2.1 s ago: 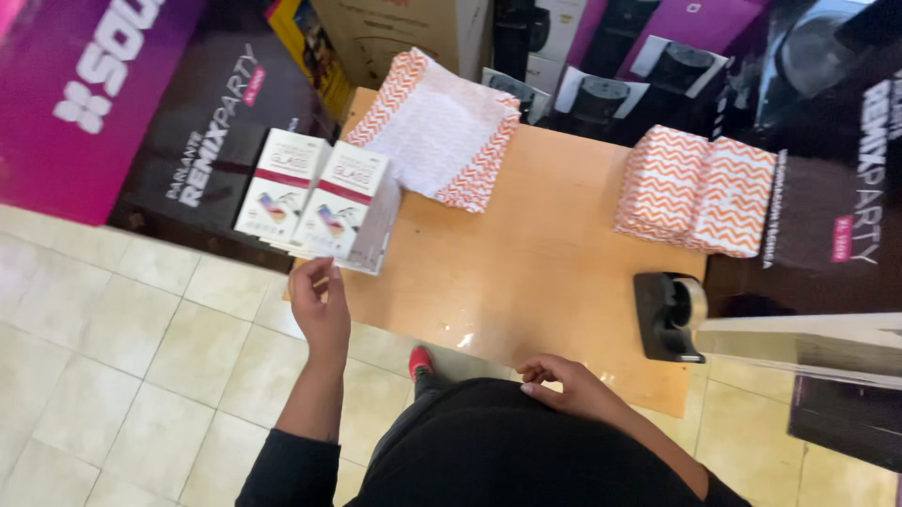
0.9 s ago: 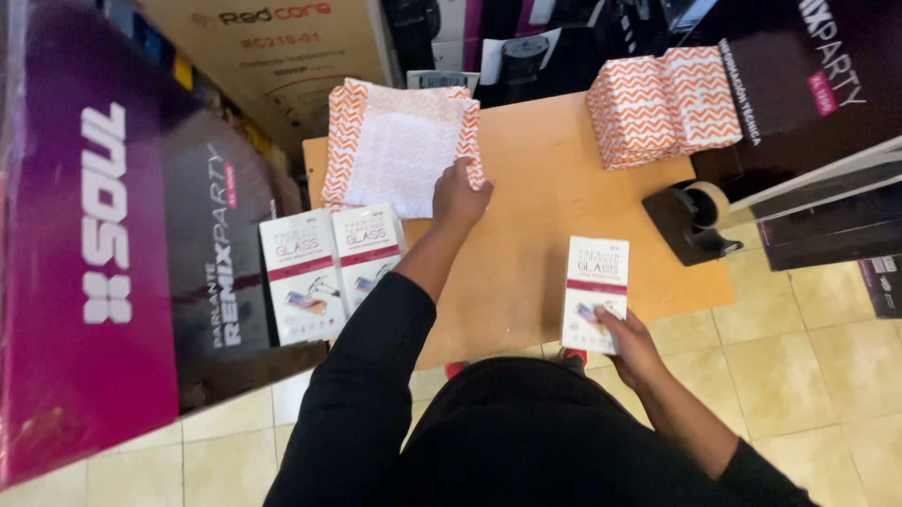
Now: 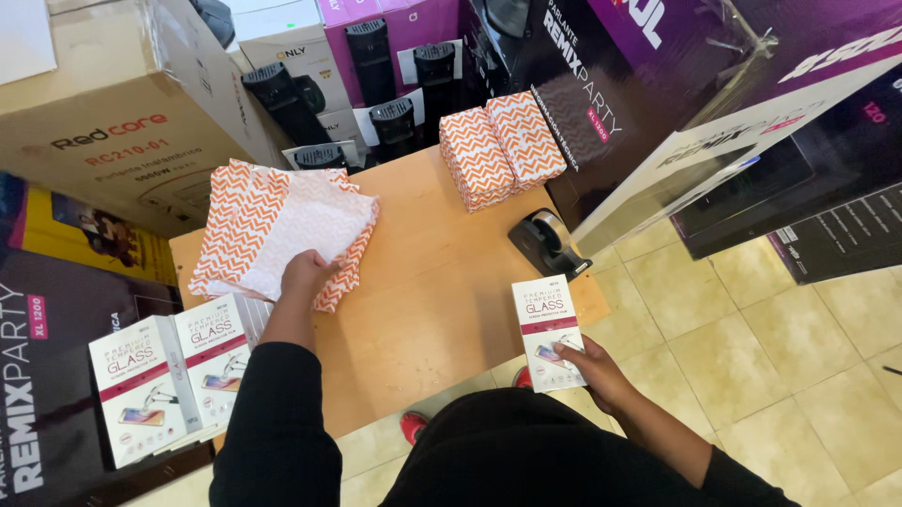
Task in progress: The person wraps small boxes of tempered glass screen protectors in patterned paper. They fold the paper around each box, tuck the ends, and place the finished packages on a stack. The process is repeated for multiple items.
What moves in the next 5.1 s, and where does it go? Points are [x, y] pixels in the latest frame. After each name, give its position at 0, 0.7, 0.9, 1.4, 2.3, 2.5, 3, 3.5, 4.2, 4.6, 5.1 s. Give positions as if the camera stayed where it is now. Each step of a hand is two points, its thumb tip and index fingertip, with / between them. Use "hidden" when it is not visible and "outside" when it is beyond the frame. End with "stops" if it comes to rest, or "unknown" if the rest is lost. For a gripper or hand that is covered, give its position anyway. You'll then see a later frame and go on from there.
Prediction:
white tempered glass box: [550, 334] [501, 283] [446, 328] [451, 337] [450, 337] [449, 335] [450, 337] [438, 345] [441, 346] [439, 344] [450, 339]
orange chevron wrapping paper sheet: [286, 234] [443, 319] [450, 321] [443, 319] [439, 335] [438, 333] [443, 333] stops
left hand: [345, 267]/[326, 272] [440, 380]/[451, 363] [446, 389]/[456, 377] [442, 363]/[437, 351] [441, 358]/[434, 336] stops
right hand: [552, 345]/[553, 334] [526, 313]/[530, 267] [470, 320]/[462, 296] [466, 329]/[455, 315] [586, 271]/[585, 263] [580, 263]/[581, 262] [557, 335]/[559, 334] [449, 342]/[427, 317] [450, 341]/[426, 319] [442, 349]/[435, 307] [510, 341]/[493, 334]

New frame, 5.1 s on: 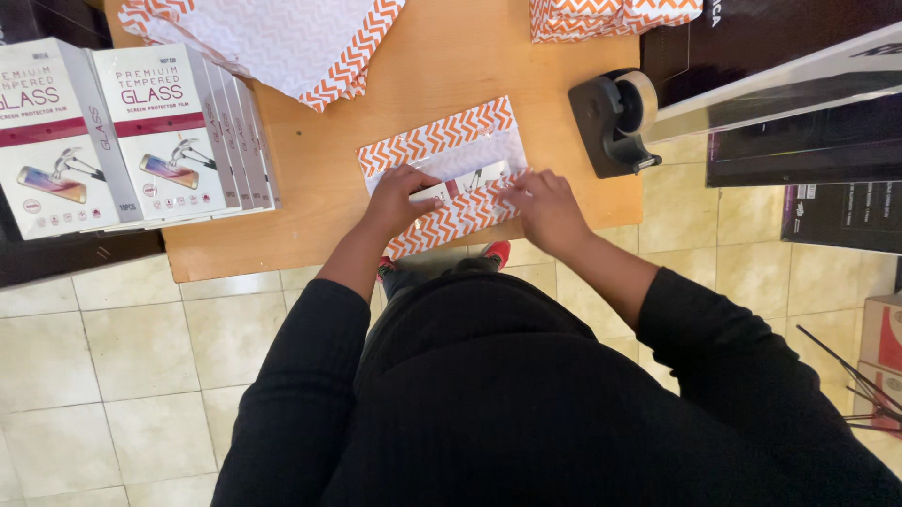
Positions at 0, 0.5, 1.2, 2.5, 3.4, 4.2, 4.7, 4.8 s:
white tempered glass box: [454, 187] [455, 188] [455, 187] [446, 189] [442, 202] hidden hidden hidden
orange chevron wrapping paper sheet: [445, 176] [448, 178] [450, 179] [449, 176] [456, 205] [431, 206] [441, 96] [459, 94]
left hand: [440, 204]/[438, 181] [439, 204]/[436, 183] [440, 206]/[437, 184] [439, 188]/[438, 181] [433, 171]/[427, 165] [407, 180]/[419, 169] [426, 137]/[423, 101] [449, 140]/[441, 101]
right hand: [525, 211]/[508, 198] [524, 232]/[502, 217] [493, 236]/[477, 213] [467, 239]/[442, 183] [466, 245]/[442, 198] [465, 241]/[440, 188] [479, 162]/[493, 103] [483, 157]/[501, 104]

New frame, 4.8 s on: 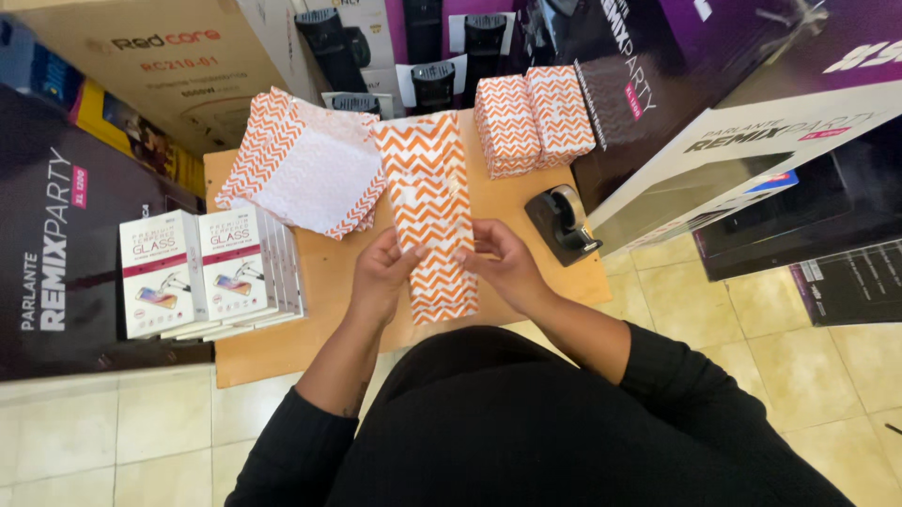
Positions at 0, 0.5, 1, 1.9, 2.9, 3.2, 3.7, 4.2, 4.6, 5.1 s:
orange chevron wrapping paper sheet: [431, 218] [453, 230] [531, 246] [457, 239] [484, 233] [465, 231] [431, 246] [422, 253] [439, 256] [464, 290]
left hand: [428, 247]/[421, 224] [460, 252]/[445, 241] [525, 280]/[504, 261] [477, 266]/[453, 251] [507, 265]/[478, 246] [493, 270]/[460, 247] [460, 289]/[421, 257] [445, 298]/[412, 262] [457, 314]/[429, 265] [458, 327]/[427, 274]
right hand: [452, 255]/[463, 222] [479, 262]/[494, 235] [546, 184]/[558, 168] [597, 242]/[595, 242] [548, 257]/[549, 258] [513, 250]/[514, 251] [469, 255]/[475, 265] [453, 282]/[492, 279] [467, 285]/[495, 258] [499, 299]/[537, 267]

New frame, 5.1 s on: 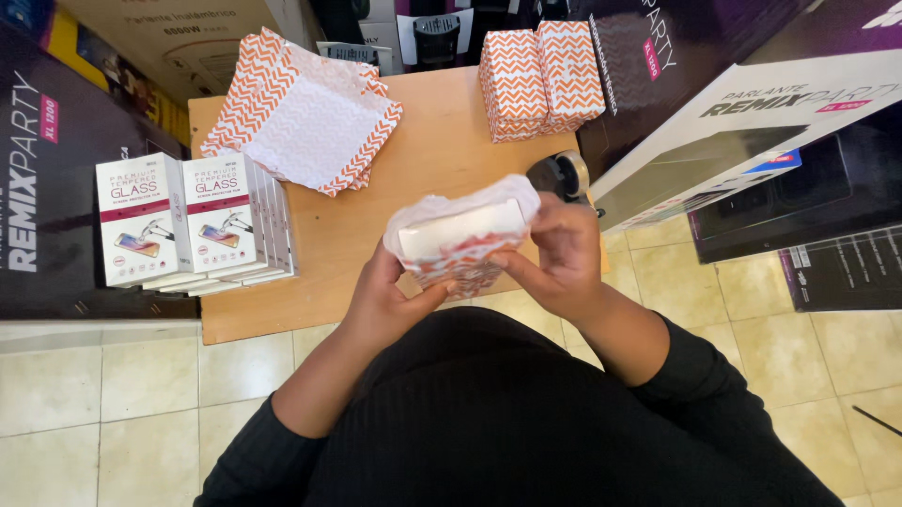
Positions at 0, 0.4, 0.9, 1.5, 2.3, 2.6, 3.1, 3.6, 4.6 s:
white tempered glass box: [459, 230] [467, 298] [465, 302] [471, 292] hidden hidden hidden [460, 290] hidden
orange chevron wrapping paper sheet: [461, 245] [473, 291] [466, 318] [465, 307] [451, 295] [448, 288] [447, 295] [459, 304] [446, 318]
left hand: [453, 284]/[423, 227] [436, 313]/[408, 302] [435, 328]/[451, 320] [447, 324]/[452, 309] [436, 272]/[443, 269] [433, 272]/[444, 276] [444, 309]/[420, 276] [442, 307]/[426, 316] [413, 282]/[416, 294]
right hand: [498, 255]/[541, 222] [496, 319]/[528, 280] [502, 328]/[491, 313] [505, 313]/[491, 297] [467, 289]/[460, 267] [464, 279]/[455, 257] [475, 303]/[460, 284] [481, 317]/[504, 293] [467, 299]/[452, 298]

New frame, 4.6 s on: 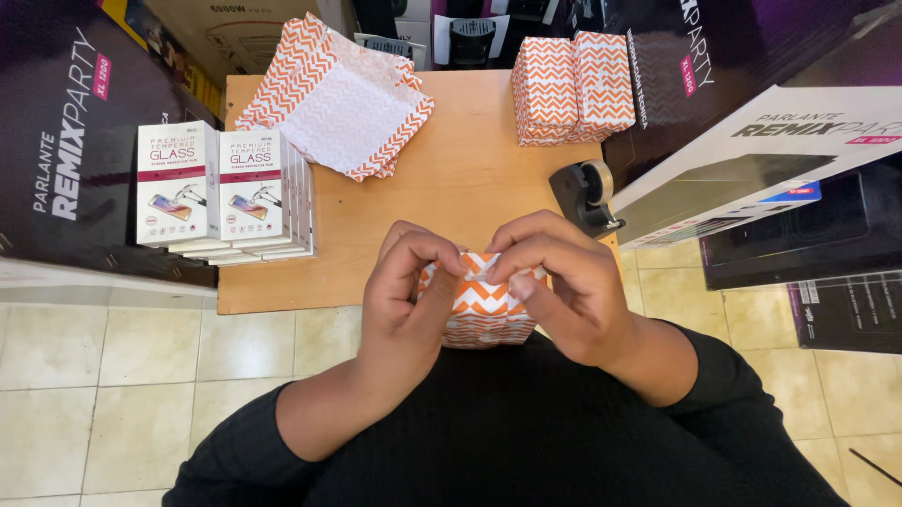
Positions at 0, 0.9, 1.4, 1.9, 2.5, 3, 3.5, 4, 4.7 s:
orange chevron wrapping paper sheet: [482, 297] [492, 297] [496, 303] [471, 247] [441, 250] [467, 252] [447, 231] [430, 228] [442, 242]
left hand: [451, 260]/[453, 272] [470, 265]/[471, 272] [475, 307]/[489, 290] [438, 275]/[449, 255] [417, 270]/[415, 258] [434, 270]/[447, 264] [458, 270]/[473, 269] [461, 278]/[474, 274] [465, 286]/[479, 281]
right hand: [507, 278]/[491, 277] [506, 292]/[511, 261] [504, 311]/[525, 297] [623, 186]/[631, 167] [618, 216]/[616, 230] [584, 254]/[584, 259] [497, 271]/[500, 278] [493, 266]/[502, 273] [493, 273]/[523, 260]

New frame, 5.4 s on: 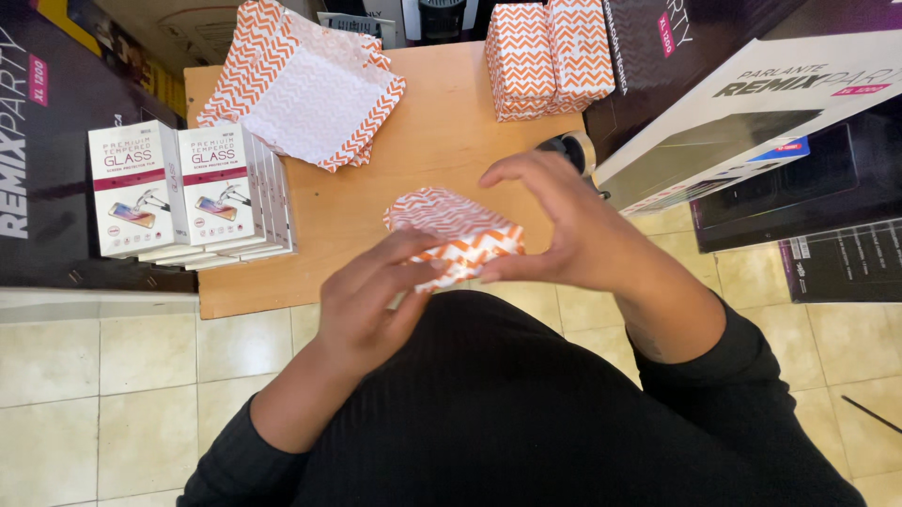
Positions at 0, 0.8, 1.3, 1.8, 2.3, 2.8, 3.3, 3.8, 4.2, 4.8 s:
orange chevron wrapping paper sheet: [454, 239] [490, 228] [481, 264] [495, 270] [522, 274] [496, 282] [487, 287] [536, 286] [520, 285] [525, 289]
left hand: [431, 283]/[444, 268] [458, 274]/[397, 228] [470, 290]/[460, 257] [474, 283]/[465, 254] [473, 284]/[491, 286] [513, 306]/[491, 284] [513, 303]/[517, 319] [491, 307]/[509, 306] [476, 297]/[497, 297] [487, 303]/[507, 302]
right hand: [482, 284]/[486, 182] [510, 266]/[527, 217] [500, 303]/[539, 299] [523, 305]/[519, 291] [530, 319]/[513, 322] [552, 361]/[542, 264] [537, 284]/[543, 251] [528, 337]/[553, 224] [533, 331]/[513, 312] [537, 346]/[532, 325]

